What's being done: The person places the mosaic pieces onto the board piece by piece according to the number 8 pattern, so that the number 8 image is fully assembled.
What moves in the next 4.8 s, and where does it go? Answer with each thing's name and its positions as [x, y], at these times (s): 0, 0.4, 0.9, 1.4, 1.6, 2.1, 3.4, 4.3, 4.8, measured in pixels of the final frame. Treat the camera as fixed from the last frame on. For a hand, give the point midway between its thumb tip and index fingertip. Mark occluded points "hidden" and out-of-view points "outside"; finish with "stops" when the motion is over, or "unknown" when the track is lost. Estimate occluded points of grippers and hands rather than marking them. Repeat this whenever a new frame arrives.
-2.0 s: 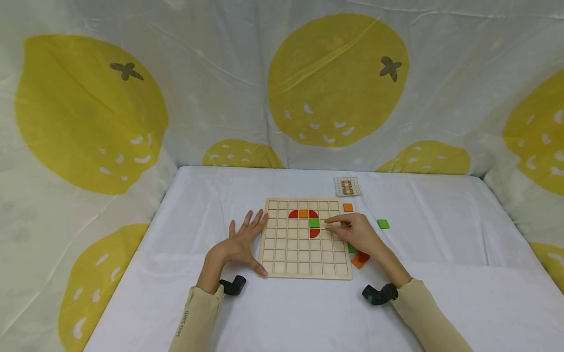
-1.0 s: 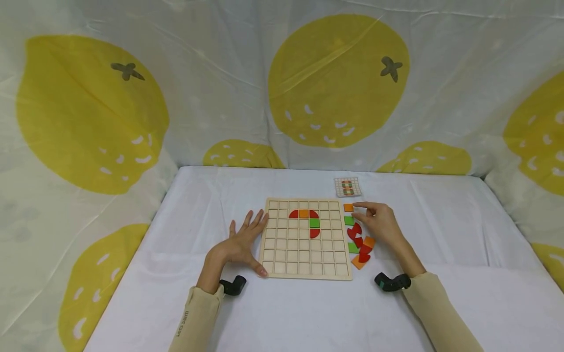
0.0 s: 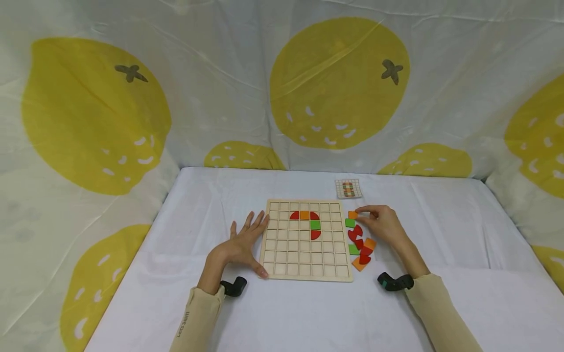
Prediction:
orange square tile: [352, 214] [354, 216] [351, 215] [322, 228] [312, 233] [307, 236] stops
right hand: [352, 216] [352, 217] [348, 217] [318, 229] [308, 236] [302, 237] [301, 234] [360, 223] [358, 226]

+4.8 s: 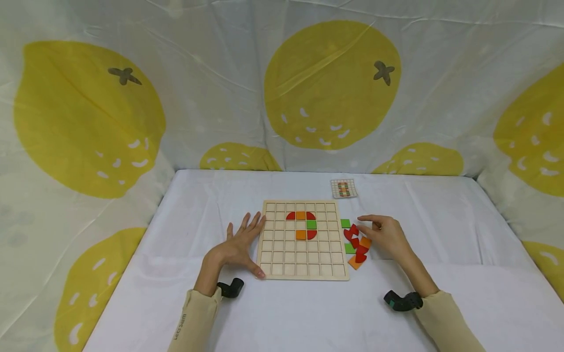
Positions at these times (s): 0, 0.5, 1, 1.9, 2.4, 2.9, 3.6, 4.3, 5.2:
red quarter-circle tile: [355, 229] [355, 229] [354, 229] [356, 228] [354, 229] [353, 228] [302, 237] [290, 235] [289, 234]
right hand: [353, 225] [351, 228] [349, 230] [355, 230] [350, 232] [349, 230] [298, 238] [288, 237] [286, 236]

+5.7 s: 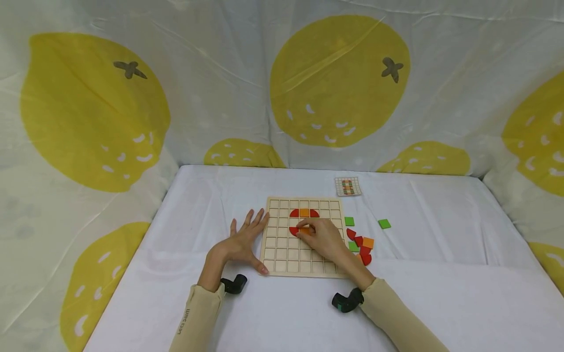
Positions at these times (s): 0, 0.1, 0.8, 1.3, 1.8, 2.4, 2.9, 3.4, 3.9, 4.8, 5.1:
green square tile: [350, 221] [350, 221] [350, 221] [350, 221] [351, 220] [356, 222] [352, 223] [321, 221] [297, 221] stops
right hand: [291, 232] [291, 232] [330, 232] [347, 230] [348, 222] [355, 224] [350, 224] [317, 222] [293, 222] stops

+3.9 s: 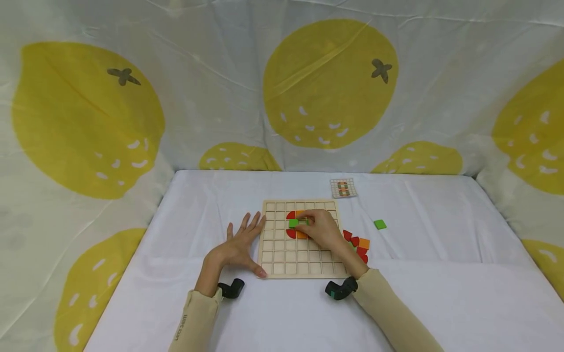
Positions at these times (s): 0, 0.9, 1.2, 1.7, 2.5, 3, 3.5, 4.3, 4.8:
red quarter-circle tile: [347, 235] [347, 235] [347, 235] [347, 235] [347, 235] [347, 234] [347, 232] [353, 227] [358, 227]
right hand: [289, 224] [287, 223] [287, 223] [309, 222] [348, 234] [342, 237] [344, 236] [346, 228] [354, 228]

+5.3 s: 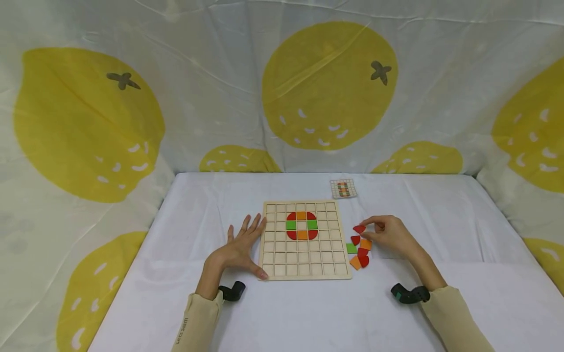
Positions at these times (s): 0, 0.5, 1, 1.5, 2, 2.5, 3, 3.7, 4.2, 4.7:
red quarter-circle tile: [359, 229] [359, 228] [332, 235] [317, 244] stops
orange square tile: [366, 244] [366, 244] [366, 244] [366, 244] [366, 244] [366, 244] [366, 244] [366, 243] [370, 233] [369, 232]
right hand: [355, 232] [355, 230] [325, 238] [310, 247] [310, 247] [311, 250] [333, 238] [362, 246] [367, 236] [368, 235]

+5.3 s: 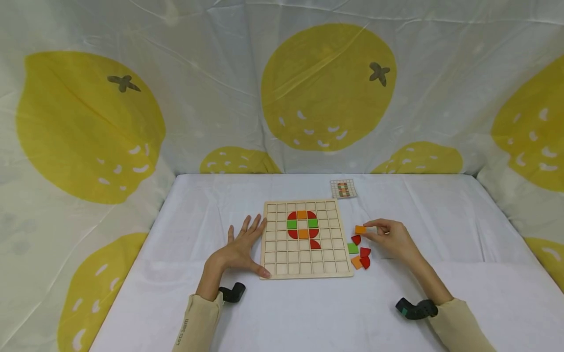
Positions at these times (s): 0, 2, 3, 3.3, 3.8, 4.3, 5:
orange square tile: [360, 230] [303, 243] stops
right hand: [358, 232] [301, 245] [353, 240] [351, 242] [350, 240] [346, 239] [352, 238]

